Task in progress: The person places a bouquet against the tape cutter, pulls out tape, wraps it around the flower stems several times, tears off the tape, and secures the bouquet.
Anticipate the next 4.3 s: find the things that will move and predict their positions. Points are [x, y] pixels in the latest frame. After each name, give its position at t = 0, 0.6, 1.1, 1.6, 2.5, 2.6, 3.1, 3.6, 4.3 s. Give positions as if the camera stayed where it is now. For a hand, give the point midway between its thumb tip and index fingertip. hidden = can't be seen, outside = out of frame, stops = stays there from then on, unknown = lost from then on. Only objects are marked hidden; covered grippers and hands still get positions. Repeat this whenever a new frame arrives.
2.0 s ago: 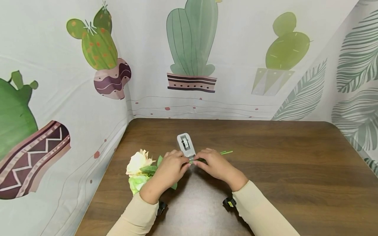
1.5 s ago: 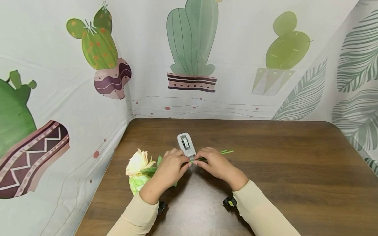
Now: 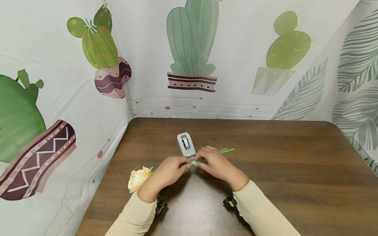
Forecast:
right hand: [191, 162] [191, 163] [191, 163] [191, 163] [191, 165] [191, 165] [191, 166] [191, 158] [187, 154]

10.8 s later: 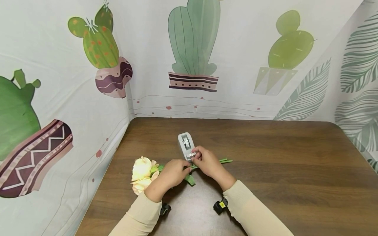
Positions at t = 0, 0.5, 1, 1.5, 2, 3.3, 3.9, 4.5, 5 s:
bouquet of pale roses: [155, 172] [155, 172] [155, 172] [155, 171] [155, 171] [156, 172] [156, 172] [158, 161] [179, 119]
left hand: [186, 170] [186, 170] [186, 170] [186, 170] [186, 170] [190, 172] [190, 172] [193, 160] [205, 155]
right hand: [188, 155] [188, 156] [189, 156] [189, 156] [189, 156] [196, 156] [201, 176] [201, 168] [209, 146]

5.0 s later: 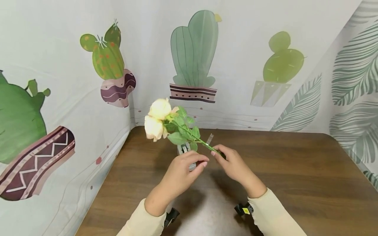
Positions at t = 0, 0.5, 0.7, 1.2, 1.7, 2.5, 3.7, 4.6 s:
bouquet of pale roses: [178, 127] [188, 109] [188, 107] [188, 107] [186, 108] [185, 109] [184, 111] [184, 112]
left hand: [203, 161] [204, 145] [206, 140] stops

